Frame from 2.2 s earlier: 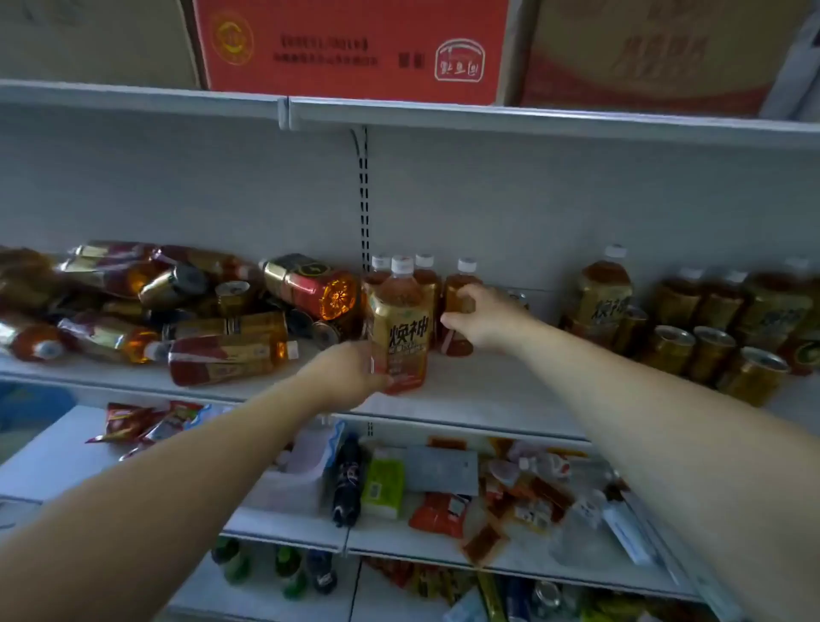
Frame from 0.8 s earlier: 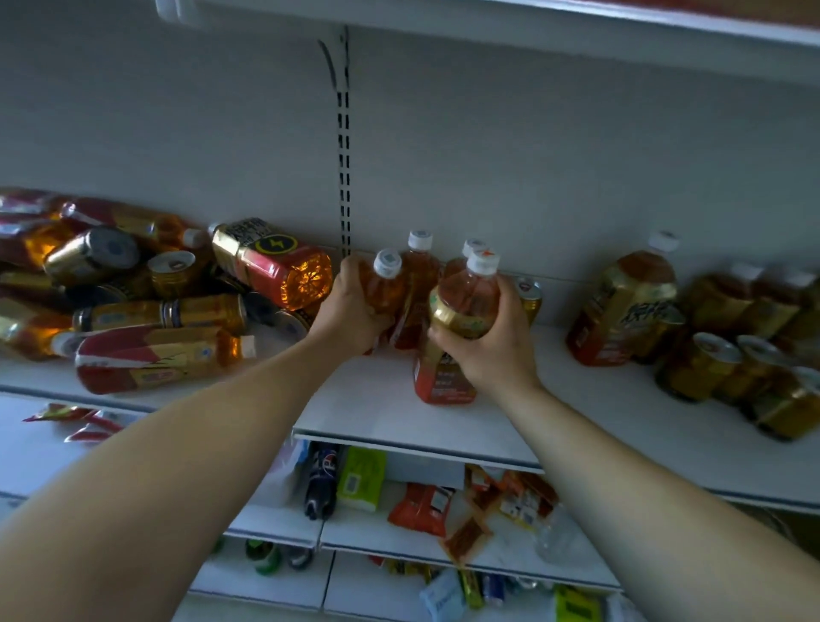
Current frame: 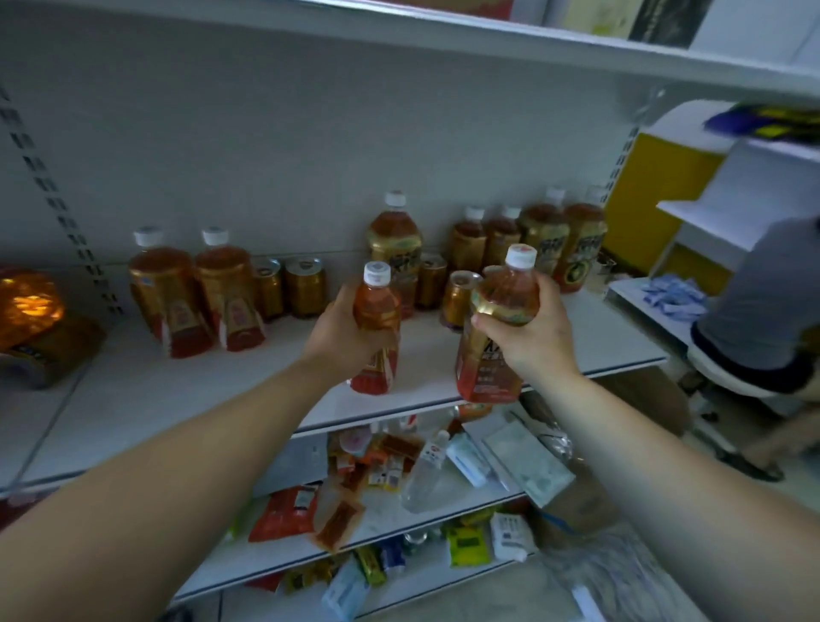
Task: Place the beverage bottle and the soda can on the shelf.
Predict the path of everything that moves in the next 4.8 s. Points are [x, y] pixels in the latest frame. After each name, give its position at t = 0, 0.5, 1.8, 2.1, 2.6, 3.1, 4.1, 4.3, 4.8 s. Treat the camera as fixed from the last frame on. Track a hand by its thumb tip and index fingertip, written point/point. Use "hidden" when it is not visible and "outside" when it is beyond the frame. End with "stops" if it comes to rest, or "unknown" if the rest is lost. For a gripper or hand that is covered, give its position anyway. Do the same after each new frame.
large gold-label drink bottle: [500, 328] [597, 313] [558, 264] stops
small amber drink bottle: [375, 330] [516, 320] [493, 306] [465, 298] [449, 293] [442, 288] stops
gold soda can: [528, 309] [528, 309] [528, 309] [528, 309] [525, 325] [561, 324] [477, 335] [371, 352] [293, 345]
gold soda can: [496, 292] [496, 292] [496, 292] [496, 292] [496, 292] [501, 291] [405, 349] [287, 382] [162, 379]
left hand: [397, 333]/[375, 287] [531, 328]/[502, 276] [504, 320]/[475, 263] [482, 309]/[448, 256] [485, 305]/[424, 247] [528, 290]/[509, 255] [429, 342]/[382, 305] [307, 374]/[266, 340] [177, 383]/[137, 347]
right hand: [470, 316]/[513, 273] [588, 297]/[623, 259] [554, 254]/[585, 215] [541, 274]/[548, 241] [515, 316]/[519, 278] [554, 332]/[562, 292] [462, 335]/[465, 298] [351, 350]/[355, 313] [266, 348]/[287, 312]

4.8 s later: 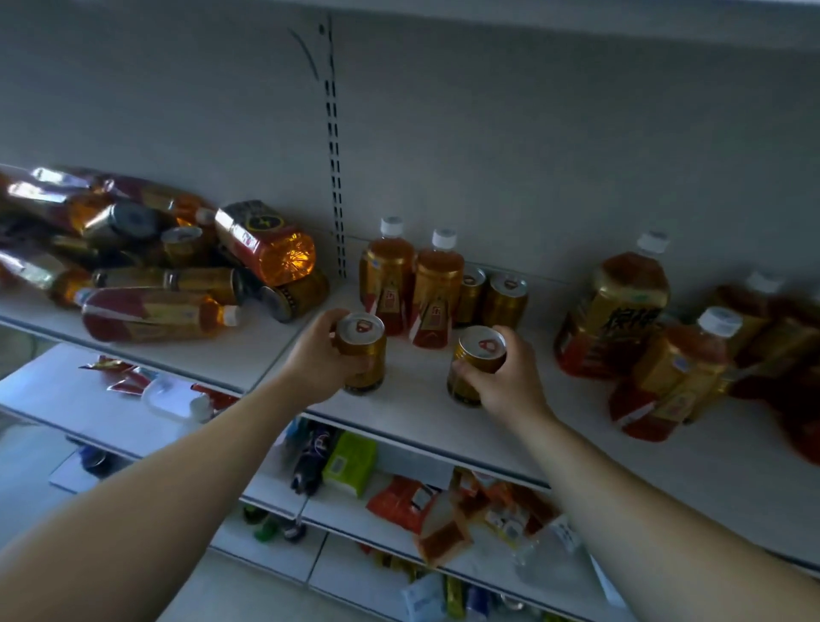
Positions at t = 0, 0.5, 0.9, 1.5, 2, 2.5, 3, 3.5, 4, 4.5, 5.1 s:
small amber drink bottle: [387, 277] [387, 277] [389, 278] [414, 293] [525, 396] [785, 487] [811, 441] [819, 436] outside outside outside
small amber drink bottle: [436, 290] [436, 290] [433, 290] [474, 331] [627, 443] outside outside outside outside outside outside
gold soda can: [475, 365] [480, 327] stops
gold soda can: [360, 353] [346, 315] stops
left hand: [371, 364]/[353, 319] [354, 326]/[342, 282] [397, 282]/[390, 233] [416, 299]/[421, 238] [530, 409]/[537, 336] [813, 509]/[784, 412] outside/[817, 372] outside outside outside/[808, 329] [661, 475]/[591, 409]
right hand: [451, 361]/[480, 330] [459, 326]/[495, 296] [412, 254]/[434, 249] [482, 282]/[489, 282] [652, 388]/[664, 380] outside outside outside outside outside outside

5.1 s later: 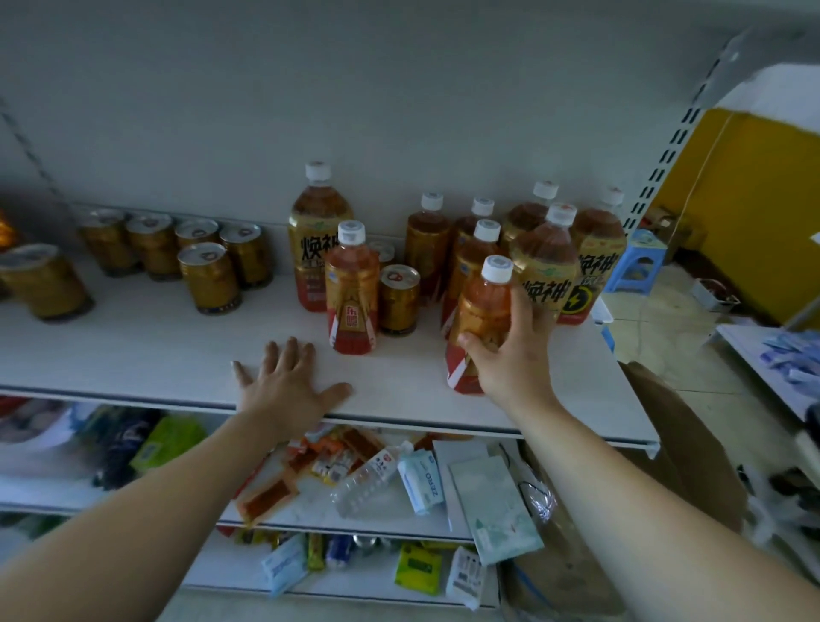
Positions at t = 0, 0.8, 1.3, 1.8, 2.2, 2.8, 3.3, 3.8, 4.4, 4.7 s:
small amber drink bottle: [352, 290] [352, 291] [378, 319] [493, 346] [489, 351] [493, 344] stops
small amber drink bottle: [482, 326] [473, 308] [473, 309] [473, 292] stops
gold soda can: [398, 300] [398, 300] [398, 300] [398, 300] [398, 300] [382, 296] [393, 314] [390, 326] [341, 335] [243, 341]
large gold-label drink bottle: [319, 237] [319, 237] [319, 237] [319, 237] [319, 237] [319, 237] [319, 237] [321, 238] [223, 287] [113, 293]
left hand: [349, 378]/[310, 335] [361, 324]/[331, 272] [388, 339]/[367, 279] [505, 383]/[472, 304] [346, 376]/[319, 336] [285, 364]/[276, 322] [326, 318]/[321, 275] [331, 254]/[299, 200] [229, 306]/[193, 238] [119, 312]/[68, 241]
right hand: [462, 334]/[511, 276] [452, 291]/[518, 240] [461, 288]/[504, 242] [484, 317]/[516, 272] [484, 325]/[509, 290] [361, 280]/[400, 243] [376, 311]/[399, 285] [365, 330]/[398, 299] [318, 341]/[348, 303] [217, 351]/[246, 304]

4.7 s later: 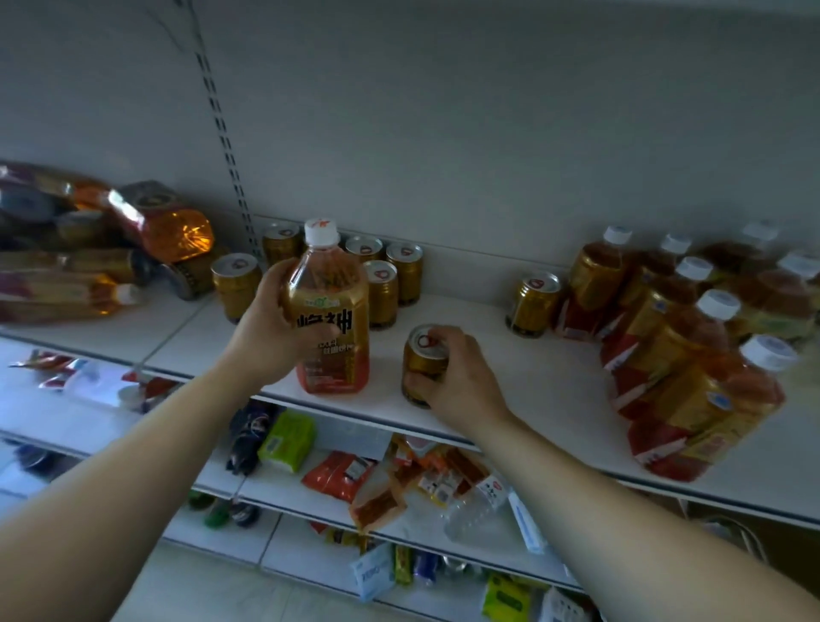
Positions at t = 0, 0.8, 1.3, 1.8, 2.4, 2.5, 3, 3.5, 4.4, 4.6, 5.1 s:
gold soda can: [425, 364] [385, 338] [363, 323] stops
gold soda can: [534, 303] [534, 303] [534, 303] [534, 303] [517, 320] [503, 340] [530, 380] [583, 382] [580, 381] [583, 381] [477, 393]
large gold-label drink bottle: [328, 310] [285, 308] [470, 359] [601, 376] [599, 365] [597, 367] [744, 492] outside outside outside outside
left hand: [335, 330]/[295, 259] [289, 351]/[281, 290] [425, 415]/[428, 362] [512, 353]/[493, 309] [532, 333]/[512, 294] [515, 360]/[498, 311] [542, 399]/[525, 345] [598, 396]/[565, 343] [589, 402]/[558, 345] [589, 405]/[561, 350] [481, 412]/[456, 353]
right hand: [408, 373]/[430, 328] [260, 321]/[324, 252] [450, 359]/[499, 303] [566, 386]/[633, 319] [567, 379]/[635, 316] [567, 378]/[637, 318] [690, 484]/outside outside [800, 356]/outside [797, 358]/outside [624, 313]/[645, 242]

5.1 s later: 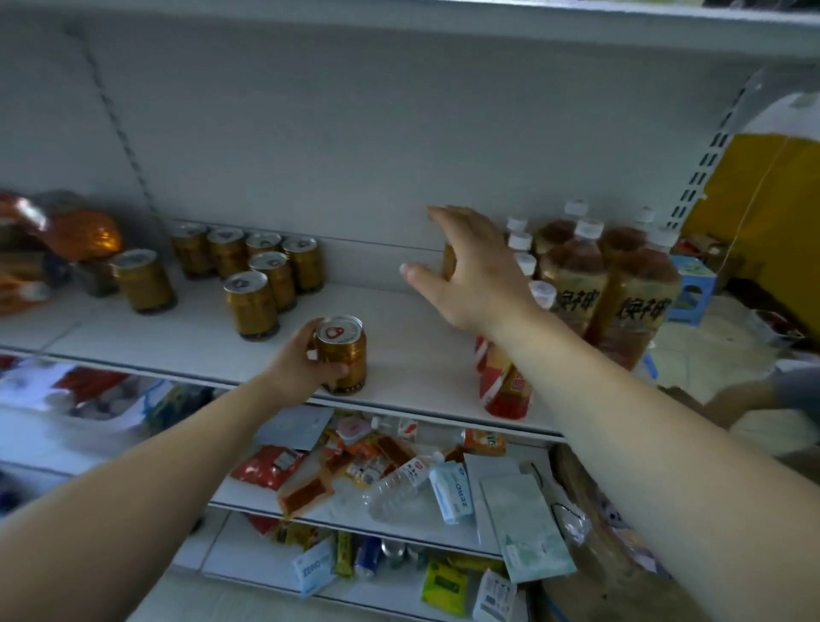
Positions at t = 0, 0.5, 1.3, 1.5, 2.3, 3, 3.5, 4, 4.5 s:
gold soda can: [143, 281] [143, 281] [143, 281] [143, 281] [171, 275] [174, 269] [176, 267] [184, 267] [175, 273]
gold soda can: [251, 305] [251, 305] [251, 305] [251, 305] [216, 303] [208, 271] [214, 274] stops
gold soda can: [341, 354] [171, 334] [237, 271] [234, 270] [246, 276] stops
left hand: [345, 370]/[329, 323] [175, 353]/[178, 307] [240, 283]/[229, 248] [237, 281]/[225, 245] [161, 281]/[153, 245] [174, 277]/[169, 246] [186, 278]/[173, 244] [198, 278]/[186, 247] [119, 285]/[111, 251]
right hand: [406, 262]/[432, 209] [284, 348]/[322, 330] [291, 351]/[328, 327] [289, 351]/[325, 327] [193, 303]/[229, 266] [199, 270]/[226, 238] [232, 277]/[274, 243] [240, 274]/[288, 243] [155, 233]/[205, 209]

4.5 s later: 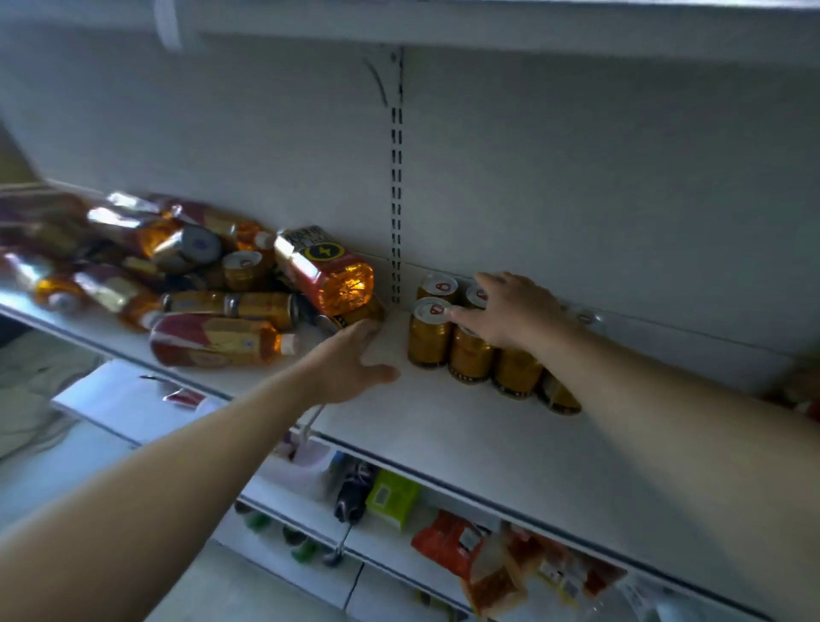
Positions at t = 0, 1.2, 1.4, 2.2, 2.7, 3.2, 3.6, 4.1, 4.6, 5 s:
large gold-label drink bottle: [323, 269] [319, 265] [313, 255] [430, 345] outside outside [814, 460] outside outside outside
small amber drink bottle: [218, 341] [232, 340] [230, 328] [310, 340] [562, 457] [629, 448] [636, 424] [636, 428] [718, 464] outside
left hand: [402, 369]/[379, 315] [212, 350]/[228, 297] [213, 345]/[216, 294] [294, 358]/[302, 336] [565, 506]/[561, 464] [641, 508]/[626, 451] [644, 483]/[640, 425] [657, 491]/[630, 425] [736, 532]/[696, 452] outside/[793, 481]
right hand: [443, 306]/[477, 269] [285, 274]/[327, 230] [286, 265]/[326, 219] [387, 354]/[446, 333] [785, 600]/outside [801, 548]/outside [748, 489]/outside [805, 483]/outside outside outside

